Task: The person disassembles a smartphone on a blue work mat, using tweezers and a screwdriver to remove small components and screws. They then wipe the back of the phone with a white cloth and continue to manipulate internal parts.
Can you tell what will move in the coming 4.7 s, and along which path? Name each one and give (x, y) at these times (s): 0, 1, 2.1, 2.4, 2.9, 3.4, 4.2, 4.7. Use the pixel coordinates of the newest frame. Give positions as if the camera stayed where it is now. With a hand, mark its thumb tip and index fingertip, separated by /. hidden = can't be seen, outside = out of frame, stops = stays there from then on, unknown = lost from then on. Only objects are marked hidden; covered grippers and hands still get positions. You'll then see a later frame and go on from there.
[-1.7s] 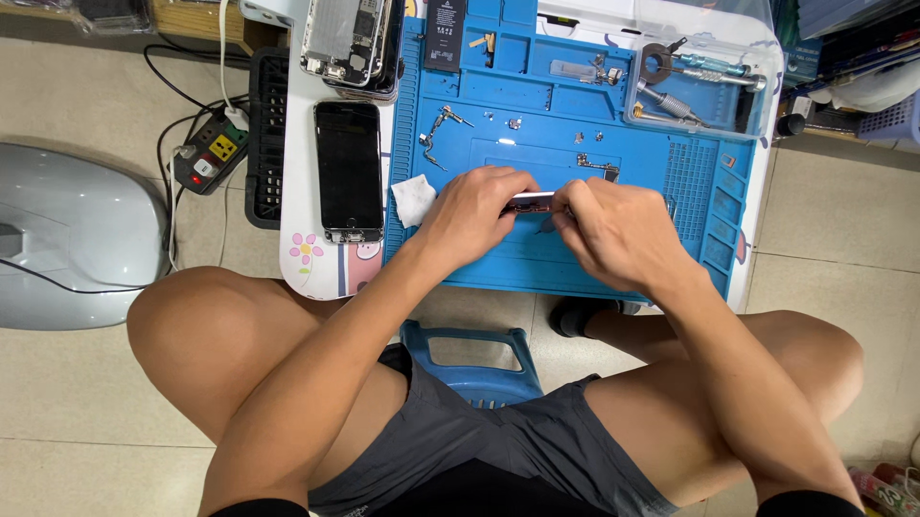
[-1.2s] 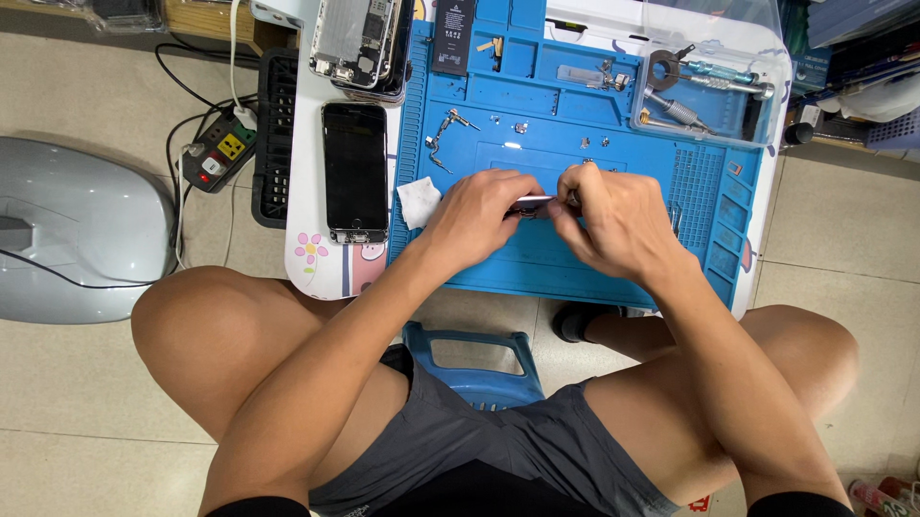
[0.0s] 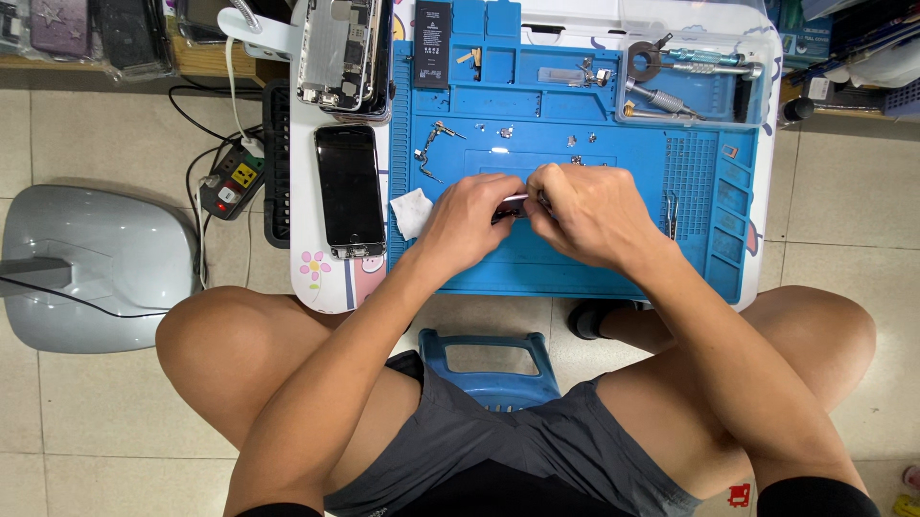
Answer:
rose-gold phone housing: (520, 205) (519, 205) (545, 211) (541, 216) (543, 216) (548, 212) stops
silver precision screwdriver: (543, 198) (541, 199) (580, 222) (573, 228) (581, 230) (589, 238) (599, 232) (599, 231)
left hand: (508, 216)/(528, 191) (508, 216)/(527, 194) (523, 217)/(528, 228) (535, 238)/(534, 231) (537, 234)/(535, 234) (537, 236)/(535, 236) (539, 227)/(540, 232) (540, 226)/(539, 232)
right hand: (538, 191)/(543, 195) (537, 192)/(541, 196) (581, 216)/(596, 218) (573, 221)/(587, 222) (583, 222)/(596, 226) (569, 245)/(574, 234) (595, 230)/(589, 222) (594, 230)/(588, 222)

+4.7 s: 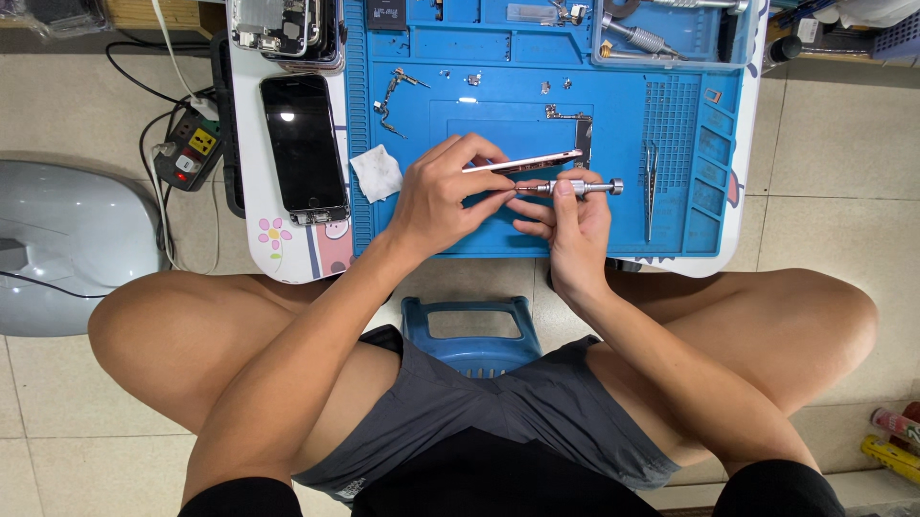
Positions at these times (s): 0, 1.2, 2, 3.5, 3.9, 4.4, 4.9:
rose-gold phone housing: (517, 165) (517, 164) (517, 162) (484, 159) stops
silver precision screwdriver: (572, 187) (571, 184) (592, 184) (519, 144) (519, 142) (519, 142) (505, 140)
left hand: (509, 183)/(508, 189) (511, 181)/(509, 187) (500, 191)/(501, 190) (468, 178)/(495, 145) (469, 177)/(494, 145) (468, 178)/(493, 143) (467, 174)/(495, 136)
right hand: (567, 186)/(561, 178) (567, 182)/(560, 174) (583, 177)/(580, 173) (501, 145)/(503, 147) (503, 144)/(506, 146) (504, 145)/(506, 147) (493, 139)/(497, 132)

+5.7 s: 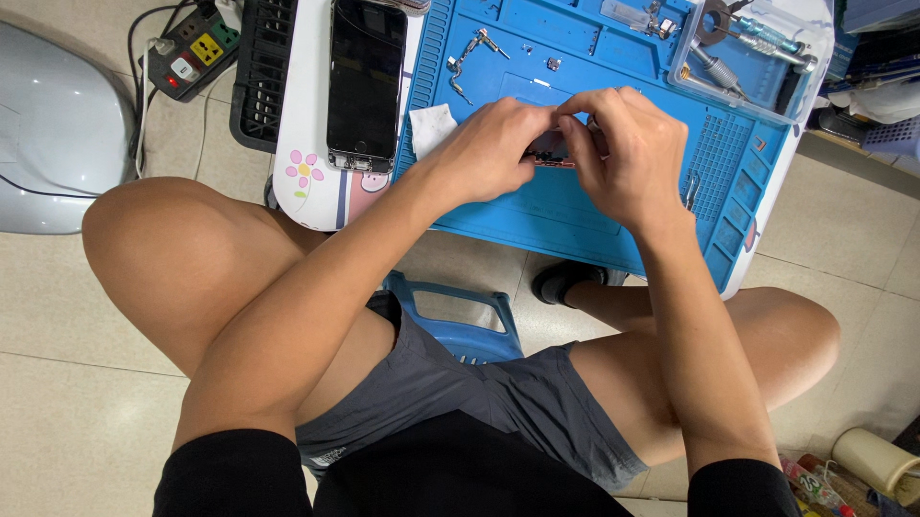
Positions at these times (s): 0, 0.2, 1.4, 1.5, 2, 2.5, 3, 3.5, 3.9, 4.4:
left hand: (526, 156)/(543, 148) (522, 154)/(546, 145) (527, 155)/(539, 147) (527, 156)/(541, 147) (526, 154)/(547, 144) (524, 156)/(539, 151) (530, 152)/(544, 144) (539, 154)/(568, 123) (546, 155)/(545, 144) (546, 153)/(545, 145)
right hand: (572, 112)/(567, 116) (589, 117)/(569, 103) (577, 112)/(569, 97) (569, 109)/(569, 109) (574, 109)/(564, 111) (569, 111)/(567, 101) (575, 109)/(569, 111) (584, 106)/(573, 108) stops

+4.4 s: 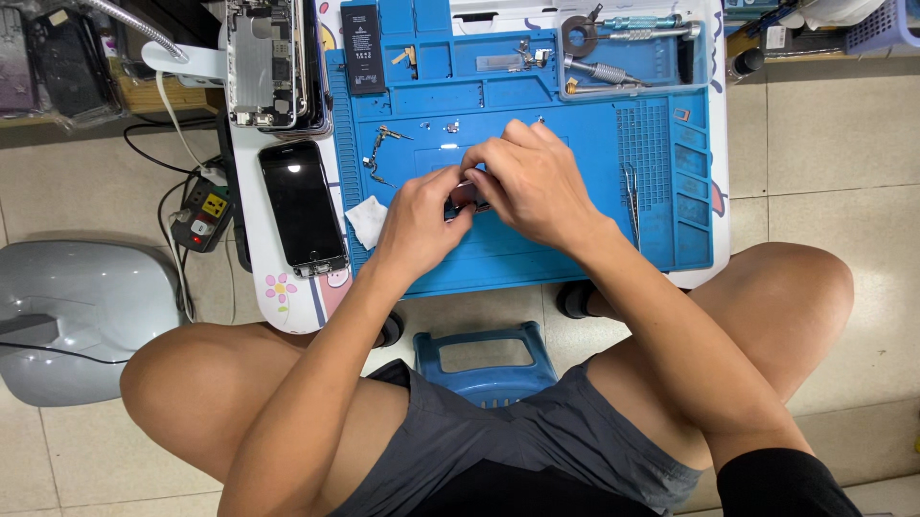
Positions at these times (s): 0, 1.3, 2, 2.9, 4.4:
rose-gold phone housing: (467, 195) (495, 185) (488, 182) (485, 227) (478, 239)
left hand: (472, 204)/(467, 200) (472, 207)/(472, 181) (515, 205)/(495, 195) (507, 243)/(481, 217) (389, 236)/(375, 218)
right hand: (475, 164)/(471, 163) (658, 76)/(651, 67) (561, 229)/(549, 218) (527, 240)/(514, 246) (507, 216)/(510, 221)

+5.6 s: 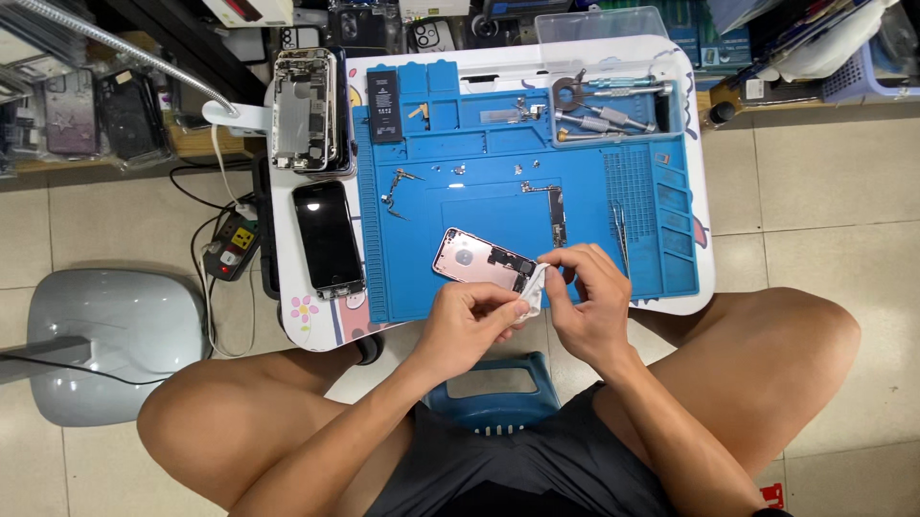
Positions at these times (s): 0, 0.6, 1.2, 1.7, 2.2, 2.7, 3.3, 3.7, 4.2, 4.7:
rose-gold phone housing: (486, 264) (486, 264) (486, 264) (489, 268) (484, 286) (498, 247) (497, 251) (507, 245) (505, 252) (503, 263)
small white cloth: (532, 292) (518, 282) (572, 259) (559, 251) (562, 246) (497, 237) (492, 254) (512, 248) (499, 280) (509, 244)
left hand: (525, 309)/(529, 300) (515, 286)/(522, 269) (498, 319)/(528, 243) (503, 306)/(526, 256) (494, 319)/(517, 266) (484, 210)/(516, 203) (481, 205)/(520, 230) (501, 202)/(521, 245) (487, 205)/(535, 227) (492, 229)/(518, 258)
right hand: (550, 260)/(538, 262) (528, 285)/(520, 276) (588, 252)/(579, 244) (569, 252)/(562, 232) (574, 247)/(568, 227) (504, 264)/(492, 241) (480, 345)/(480, 264) (495, 338)/(505, 252) (490, 363)/(492, 281) (485, 339)/(502, 248)

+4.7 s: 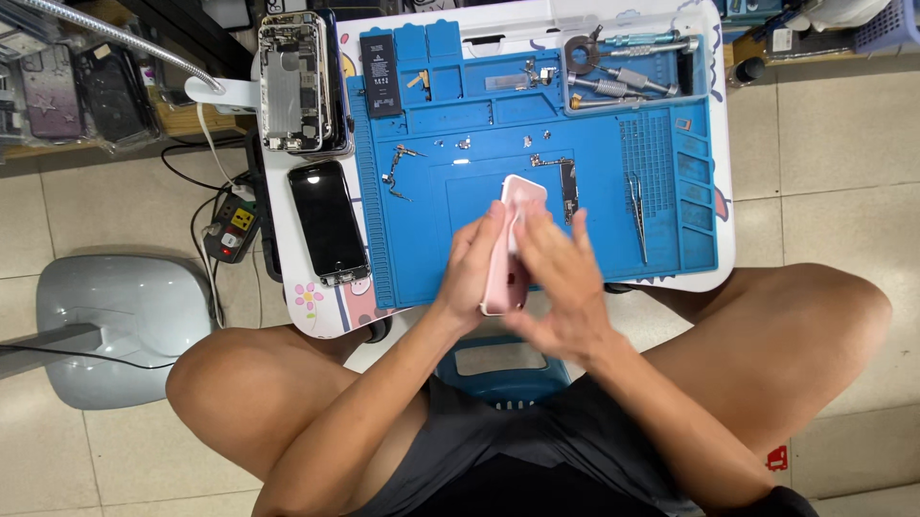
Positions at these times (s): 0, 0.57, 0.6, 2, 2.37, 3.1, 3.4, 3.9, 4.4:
rose-gold phone housing: (513, 246) (502, 228) (503, 234) (494, 234) (503, 241) (483, 224) (519, 228) (492, 227) (496, 224)
small white cloth: (519, 225) (491, 265) (500, 247) (505, 237) (519, 212) (517, 307) (740, 182) (722, 221) (710, 218)
left hand: (500, 209)/(529, 239) (482, 187)/(527, 205) (484, 191)/(530, 209) (479, 183)/(519, 210) (490, 189)/(532, 218) (451, 178)/(511, 174) (547, 256)/(517, 180) (517, 256)/(534, 200) (523, 258)/(539, 199)
right hand: (497, 327)/(512, 230) (475, 354)/(482, 263) (479, 343)/(488, 251) (480, 357)/(485, 243) (490, 343)/(498, 232) (536, 333)/(508, 319) (750, 168)/(760, 168) (703, 216)/(715, 210) (708, 225)/(709, 215)

